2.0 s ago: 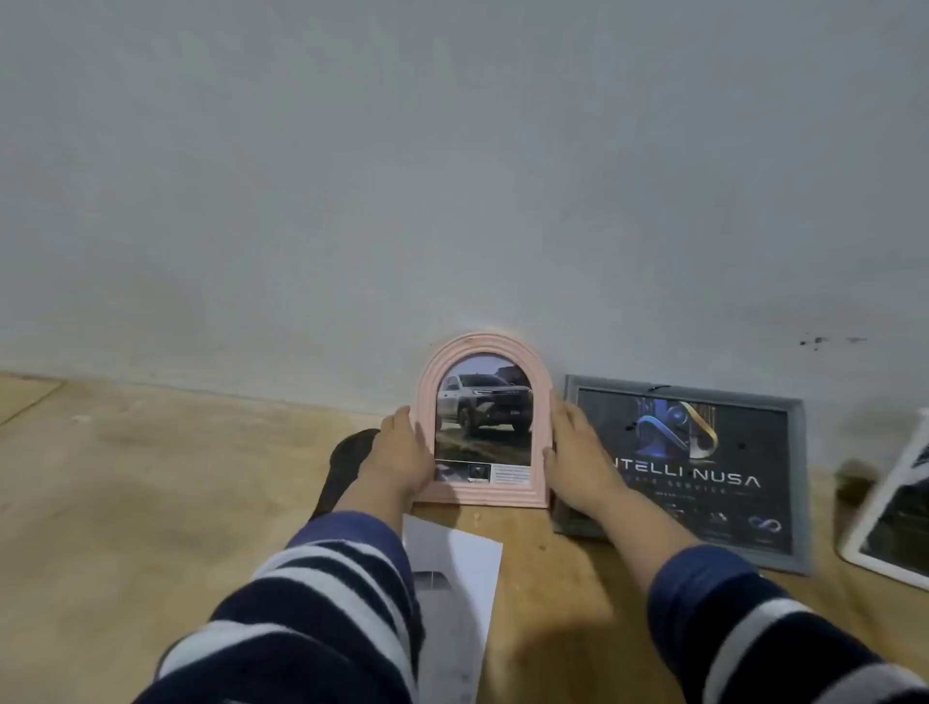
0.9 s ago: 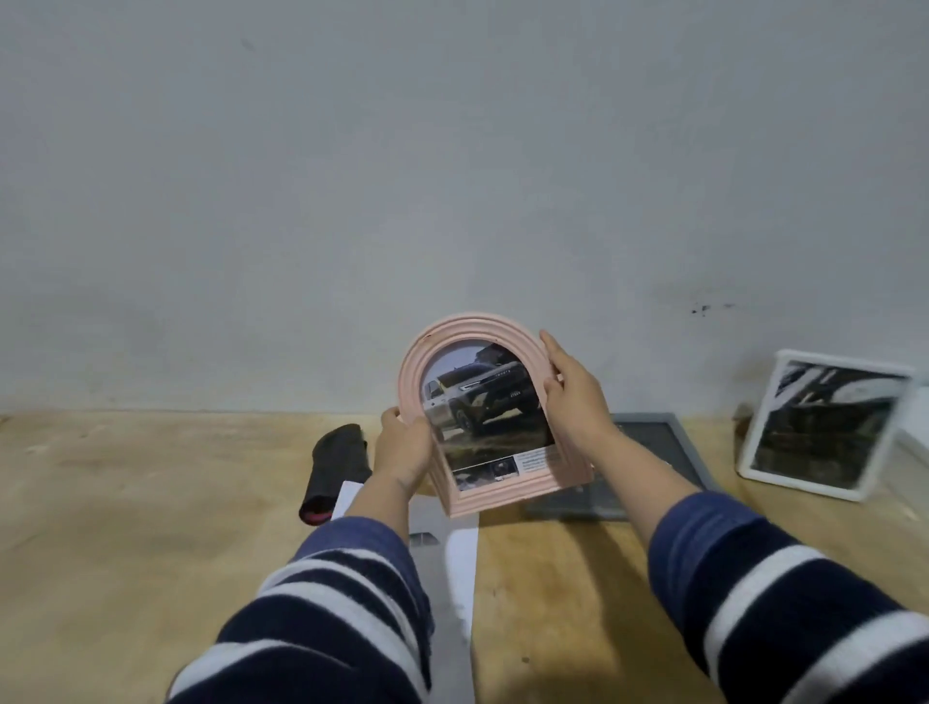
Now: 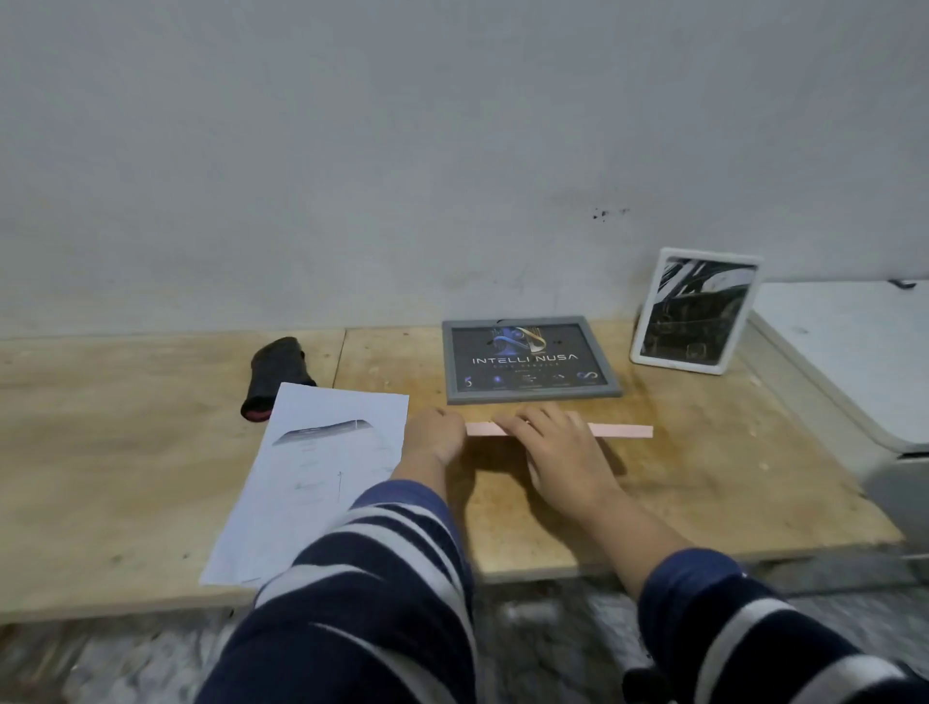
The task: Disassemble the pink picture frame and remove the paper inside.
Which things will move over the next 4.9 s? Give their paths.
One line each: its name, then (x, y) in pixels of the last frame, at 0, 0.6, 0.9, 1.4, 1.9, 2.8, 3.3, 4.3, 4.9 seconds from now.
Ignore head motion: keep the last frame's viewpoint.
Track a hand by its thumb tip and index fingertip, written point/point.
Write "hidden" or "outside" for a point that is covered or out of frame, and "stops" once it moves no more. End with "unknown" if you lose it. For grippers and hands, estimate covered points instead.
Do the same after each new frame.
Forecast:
pink arched picture frame: (540, 431) (537, 479) (531, 481) stops
brown arched backing board: hidden (538, 478) (531, 480) (529, 480) (528, 479) (571, 429) (698, 469) (719, 482) (719, 481)
car brochure cutout with dashboard pictures: hidden hidden hidden hidden hidden (605, 476) (605, 476) (605, 476) (573, 471)
left hand: (446, 418)/(450, 426) (461, 483)/(457, 475) (480, 494)/(450, 481) (486, 478)/(450, 477) (483, 469)/(459, 485) (523, 414)/(488, 408) (646, 487)/(617, 462) (598, 465)/(580, 436) (507, 496)/(456, 478)
right hand: (536, 464)/(500, 421) (528, 546)/(496, 513) (568, 503)/(542, 467) (628, 497)/(611, 466) (626, 495)/(612, 469) (660, 454)/(662, 431) (792, 496)/(806, 475) (718, 494)/(705, 466) (576, 487)/(603, 458)

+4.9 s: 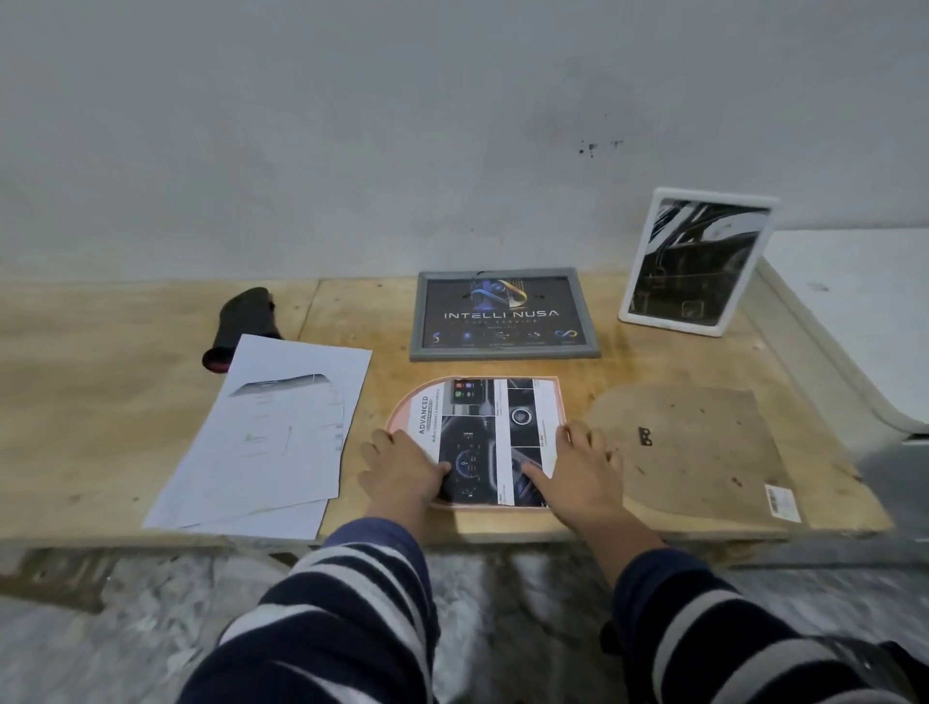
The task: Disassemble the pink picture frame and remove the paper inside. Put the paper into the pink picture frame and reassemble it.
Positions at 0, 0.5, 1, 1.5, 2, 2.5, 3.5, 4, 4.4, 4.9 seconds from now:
car brochure cutout with dashboard pictures: (482, 441) (480, 441) (490, 437) (479, 410) (327, 434) (145, 447) (108, 441) (111, 430) stops
Toyota truck picture with white back: (270, 447) (270, 447) (270, 447) (270, 447) (270, 447) (270, 447) (270, 447) (258, 448) (277, 449) (273, 417)
left hand: (450, 459)/(403, 437) (444, 458)/(406, 443) (440, 453)/(433, 434) (431, 434)/(410, 413) (282, 468)/(245, 450) (73, 475)/(41, 459) (102, 439)/(80, 408) (231, 418)/(237, 390) (250, 398)/(242, 378) (225, 355)/(222, 343)
right hand: (523, 453)/(561, 424) (521, 461)/(553, 441) (517, 458)/(559, 431) (535, 420)/(548, 409) (419, 410)/(408, 419) (223, 422)/(221, 414) (184, 402)/(193, 390) (276, 436)/(289, 415) (278, 480)/(305, 427) (305, 430)/(334, 393)

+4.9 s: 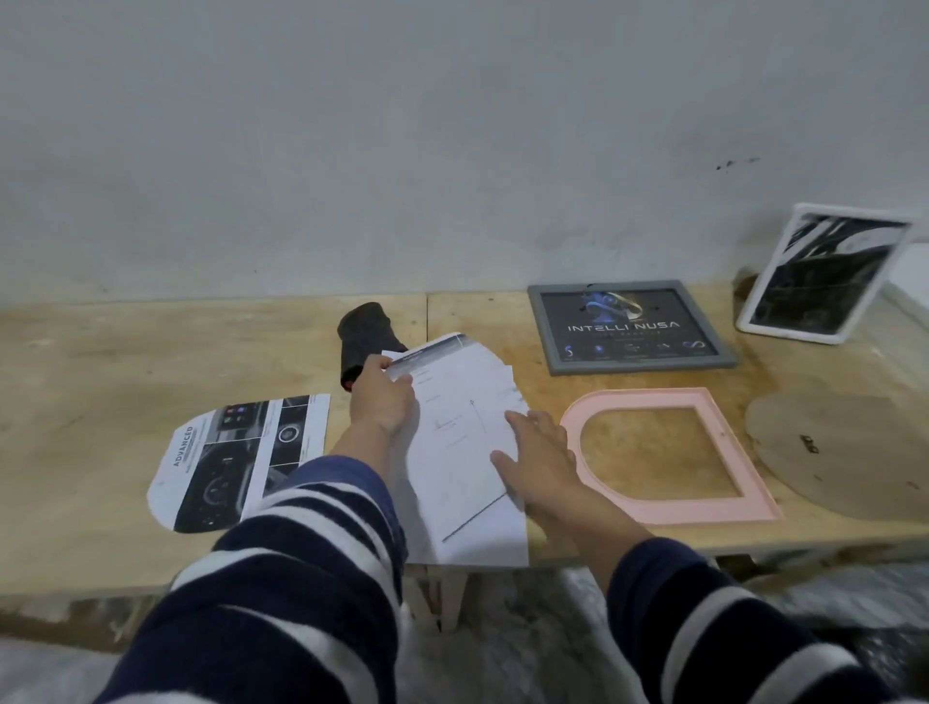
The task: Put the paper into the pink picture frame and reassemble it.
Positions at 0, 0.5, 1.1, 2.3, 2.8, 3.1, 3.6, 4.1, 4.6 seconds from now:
brown arched backing board: (845, 454) (845, 454) (845, 454) (845, 454) (845, 454) (825, 448) (816, 449) (830, 431) (725, 391)
Toyota truck picture with white back: (457, 435) (604, 386) (731, 468) (723, 466) (754, 461) (778, 466) stops
left hand: (404, 373)/(389, 360) (507, 359)/(481, 357) (629, 469)/(588, 438) (647, 502)/(604, 464) (755, 464)/(746, 432) (839, 484)/(791, 420) (825, 489)/(776, 431) (823, 481)/(759, 413) (725, 436)/(664, 382)
right hand: (497, 448)/(510, 409) (658, 414)/(656, 388) (778, 447)/(754, 416) (746, 479)/(712, 452) (881, 484)/(858, 455) outside outside outside (872, 458)/(870, 415)

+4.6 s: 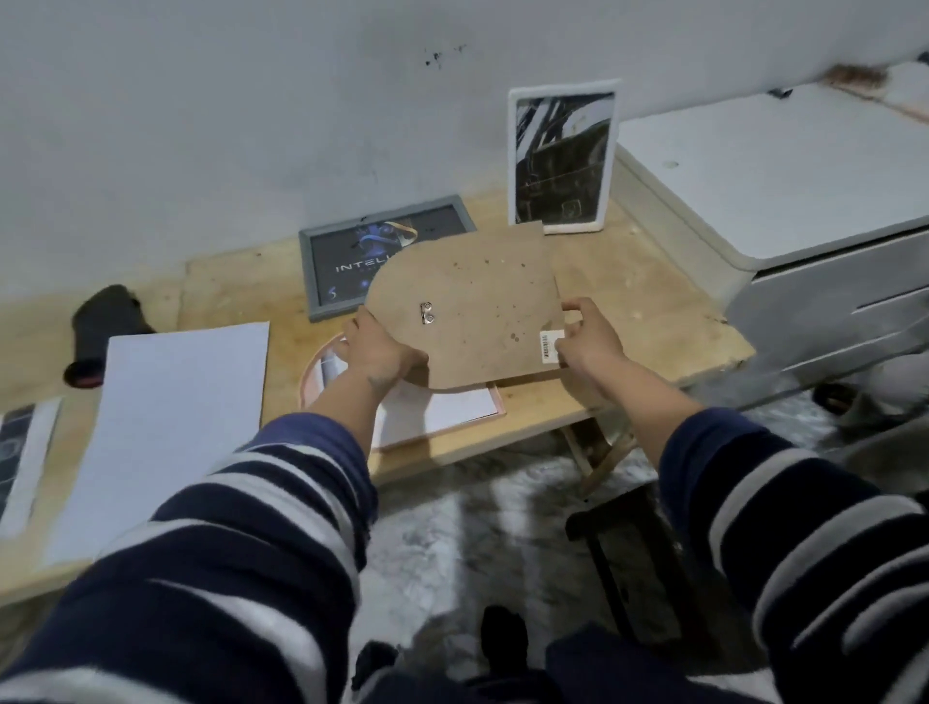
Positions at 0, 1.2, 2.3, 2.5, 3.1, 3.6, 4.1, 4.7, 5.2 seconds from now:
pink arched picture frame: (404, 392) (404, 392) (404, 392) (404, 392) (404, 392) (404, 392) (387, 389) (350, 344) (334, 338)
brown arched backing board: (467, 308) (386, 380) (398, 383) (400, 385) (400, 383) (392, 386) (389, 389) (350, 336) hidden
Toyota truck picture with white back: (414, 406) hidden hidden hidden hidden hidden hidden hidden (329, 338)
left hand: (429, 356)/(374, 315) (351, 440)/(293, 396) (346, 443)/(360, 361) (366, 436)/(359, 362) (370, 428)/(358, 352) (367, 422)/(335, 371) (313, 428)/(317, 394) (236, 372)/(227, 380) (222, 348)/(268, 360)
right hand: (561, 343)/(563, 302) (492, 399)/(476, 360) (488, 393)/(453, 348) (469, 396)/(450, 349) (457, 396)/(413, 325) (454, 386)/(393, 354) (381, 457)/(382, 459) (321, 337)/(319, 341) (369, 268)/(352, 277)

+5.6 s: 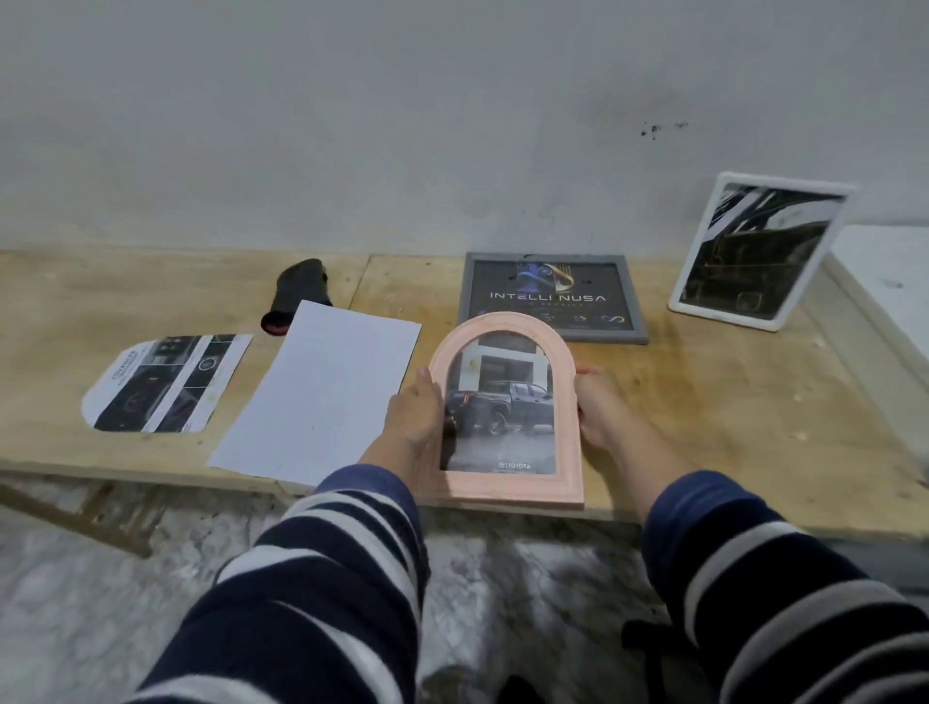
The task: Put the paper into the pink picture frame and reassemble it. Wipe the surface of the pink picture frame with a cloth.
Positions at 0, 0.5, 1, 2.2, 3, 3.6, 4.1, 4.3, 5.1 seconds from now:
Toyota truck picture with white back: (499, 404) (499, 411) (497, 420) (497, 420) (497, 420) (497, 420) (497, 420) (500, 414) (494, 424)
dark gray and red cloth: (296, 293) (296, 293) (296, 293) (287, 298) (354, 247) (480, 325) (548, 347) (530, 319) (514, 364)
left hand: (419, 368)/(422, 388) (442, 370)/(424, 394) (395, 374)/(381, 372) (300, 361)/(310, 351) (290, 253)/(333, 285) (459, 300)/(473, 289) (465, 411)/(437, 389) (472, 454)/(435, 401) (472, 478)/(428, 402)
right hand: (561, 385)/(560, 372) (563, 393)/(552, 389) (506, 378)/(510, 351) (286, 289)/(316, 287) (357, 221)/(357, 221) (495, 292)/(476, 321) (561, 313)/(566, 306) (530, 316)/(529, 294) (501, 362)/(479, 335)

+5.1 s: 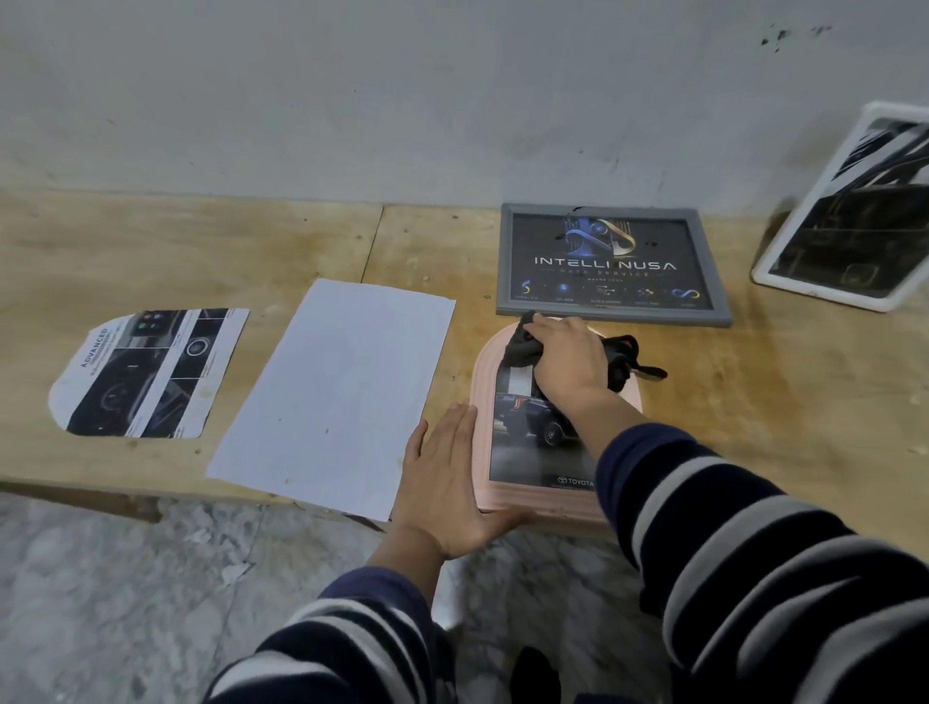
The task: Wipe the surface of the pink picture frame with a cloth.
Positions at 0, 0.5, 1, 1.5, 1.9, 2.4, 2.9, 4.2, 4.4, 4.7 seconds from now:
Toyota truck picture with white back: (544, 424) (547, 424) (552, 396) (553, 416) (545, 411) (551, 401) (551, 409) (551, 406) stops
dark gray and red cloth: (573, 356) (540, 389) (541, 440) (564, 374) (551, 400) (539, 473) (575, 371) (606, 383) (608, 422) (607, 475)
right hand: (557, 353)/(528, 316) (527, 382)/(479, 360) (531, 446)/(469, 435) (569, 349)/(538, 328) (522, 389)/(508, 373) (528, 464)/(512, 468) (578, 345)/(559, 347) (607, 375)/(583, 372) (614, 417)/(584, 409) (604, 458)/(580, 449)

